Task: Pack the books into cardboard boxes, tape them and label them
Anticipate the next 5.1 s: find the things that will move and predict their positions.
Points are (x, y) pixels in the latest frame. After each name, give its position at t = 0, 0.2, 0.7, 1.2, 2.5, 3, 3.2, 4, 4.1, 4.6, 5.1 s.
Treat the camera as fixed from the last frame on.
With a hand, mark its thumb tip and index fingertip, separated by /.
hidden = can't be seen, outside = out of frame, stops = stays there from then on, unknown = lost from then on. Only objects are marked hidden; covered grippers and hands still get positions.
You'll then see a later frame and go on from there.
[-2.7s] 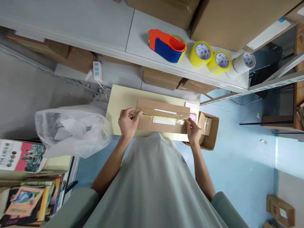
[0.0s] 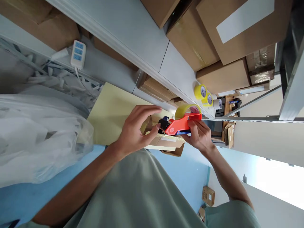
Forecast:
brown cardboard box with white stickers: (159, 130) (159, 130) (159, 130) (149, 133) (152, 136) (157, 134) (161, 136) (169, 129) (169, 130) (166, 132) (164, 132)
orange and blue tape dispenser: (181, 122) (181, 124) (168, 134) (186, 141) (170, 143) (181, 142) (178, 139) (168, 134) (170, 135) (196, 138) (181, 135)
left hand: (160, 124)/(163, 112) (160, 125)/(161, 123) (155, 127)/(152, 130) (138, 125)/(136, 127) (149, 136)/(158, 128) (149, 134)/(154, 127) (149, 134)/(153, 126) (161, 126)/(147, 117) (160, 126)/(146, 117) (162, 125)/(146, 117) (159, 125)/(144, 117)
right hand: (178, 131)/(183, 123) (177, 134)/(182, 126) (168, 139)/(174, 135) (181, 142)/(195, 147) (168, 144)/(178, 147) (179, 141)/(188, 146) (178, 138)/(185, 143) (174, 134)/(173, 133) (177, 134)/(177, 134) (199, 138)/(202, 141) (186, 136)/(186, 136)

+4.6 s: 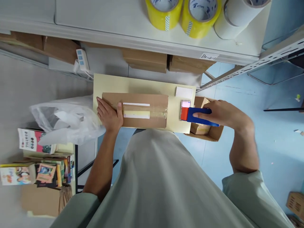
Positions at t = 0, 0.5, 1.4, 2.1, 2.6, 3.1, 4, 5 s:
brown cardboard box with white stickers: (135, 110) (136, 111) (135, 114) (122, 104) (128, 98) (123, 107) (123, 105) (127, 102)
orange and blue tape dispenser: (197, 115) (177, 113) (173, 109) (155, 126) (155, 140) (162, 137) (165, 124) (164, 124)
left hand: (121, 102)/(101, 96) (121, 103)/(100, 97) (115, 112)/(112, 115) (102, 119)/(99, 117) (111, 118)/(108, 114) (117, 120)/(105, 109) (153, 113)/(152, 106) (155, 95)/(151, 88)
right hand: (193, 114)/(208, 120) (177, 113)/(183, 114) (169, 109)/(175, 116) (152, 128)/(156, 128) (151, 144)/(159, 143) (157, 141)/(165, 138) (160, 129)/(166, 123) (161, 129)/(165, 124)

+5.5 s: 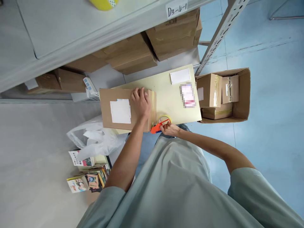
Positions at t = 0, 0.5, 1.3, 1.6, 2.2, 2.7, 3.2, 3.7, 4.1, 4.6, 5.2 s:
brown cardboard box with white stickers: (126, 110) (125, 106) (126, 109) (127, 111) (128, 109) (129, 109) (128, 114) (120, 121) stops
orange and blue tape dispenser: (161, 125) (156, 120) (164, 97) (163, 120) (149, 128) (169, 84) (160, 100) (154, 122) (153, 130) (164, 94) (150, 98)
left hand: (145, 92)/(144, 88) (146, 97)/(147, 91) (150, 110)/(153, 108) (149, 117)/(149, 114) (148, 97)/(149, 94) (149, 98)/(150, 97) (154, 114)/(154, 113) (138, 102)/(135, 98) (146, 116)/(143, 110) (151, 118)/(145, 111) (148, 119)/(146, 110)
right hand: (165, 127)/(161, 126) (160, 121)/(157, 122) (168, 100)/(166, 99) (167, 122)/(164, 122) (151, 130)/(149, 130) (173, 89)/(171, 89) (165, 102)/(163, 103) (157, 125)/(155, 125) (156, 131)/(154, 132) (165, 98)/(166, 96) (151, 102)/(152, 103)

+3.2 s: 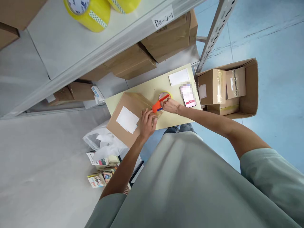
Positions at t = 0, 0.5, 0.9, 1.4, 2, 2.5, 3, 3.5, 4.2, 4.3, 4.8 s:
brown cardboard box with white stickers: (132, 119) (126, 125) (129, 124) (129, 124) (128, 124) (124, 127) (113, 135) (113, 135) (113, 128) (110, 128) (115, 119)
orange and blue tape dispenser: (161, 103) (157, 124) (157, 131) (164, 97) (152, 101) (139, 97) (33, 50) (39, 40) stops
left hand: (155, 118)/(155, 116) (140, 107)/(137, 103) (149, 120)/(146, 114) (154, 121)/(147, 114) (151, 121)/(149, 113) (151, 121)/(147, 112) (44, 90)/(14, 69) (76, 101)/(85, 97) (97, 98)/(102, 100) (93, 103)/(99, 105) (107, 118)/(108, 117)
right hand: (165, 105)/(164, 105) (160, 126)/(158, 126) (159, 133)/(157, 133) (166, 100)/(166, 98) (153, 105)/(153, 106) (138, 103)/(143, 101) (45, 69)/(51, 48) (70, 71)/(70, 55) (146, 120)/(146, 117) (143, 124)/(145, 119) (149, 115)/(157, 109)

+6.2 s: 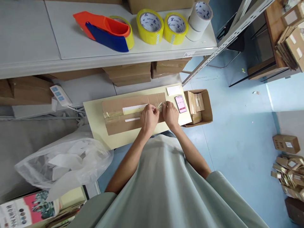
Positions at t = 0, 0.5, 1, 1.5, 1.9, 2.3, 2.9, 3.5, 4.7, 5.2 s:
brown cardboard box with white stickers: (134, 113) (132, 113) (133, 113) (134, 114) (138, 115) (144, 113) stops
white shipping label: (174, 90) (174, 90) (174, 90) (174, 90) (174, 90) (174, 90) (174, 90) (170, 91) (173, 89) (164, 89)
left hand: (156, 109)/(155, 108) (153, 110)/(155, 106) (155, 116)/(158, 108) (111, 119)/(108, 130) (112, 127)/(115, 127) (131, 135)/(128, 137) (136, 108)/(127, 97) (166, 96)/(167, 94) (171, 90)/(168, 89) (160, 84)/(158, 87)
right hand: (163, 103)/(164, 104) (160, 102)/(163, 103) (155, 103)/(162, 104) (159, 104)/(162, 111) (166, 112)/(170, 118) (169, 124)/(167, 120) (180, 104)/(177, 98) (176, 90)/(175, 90) (178, 85)/(175, 89) (167, 84)/(169, 91)

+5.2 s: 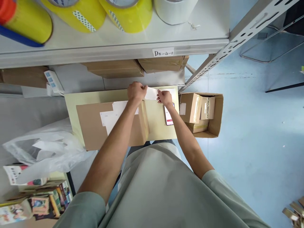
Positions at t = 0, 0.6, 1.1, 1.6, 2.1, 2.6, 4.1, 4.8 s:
white shipping label: (152, 94) (150, 94) (151, 95) (149, 95) (149, 94) (130, 108) (10, 192) outside
left hand: (146, 87)/(144, 90) (143, 87)/(142, 90) (142, 89)/(144, 91) (142, 90)/(143, 93) (139, 89)/(138, 91) (115, 105)/(116, 113) outside/(0, 185) outside
right hand: (156, 88)/(157, 97) (157, 89)/(157, 98) (157, 90)/(157, 97) (157, 88)/(157, 96) (157, 88)/(157, 96) (155, 89)/(156, 95) (16, 196)/(40, 189) outside/(14, 201)

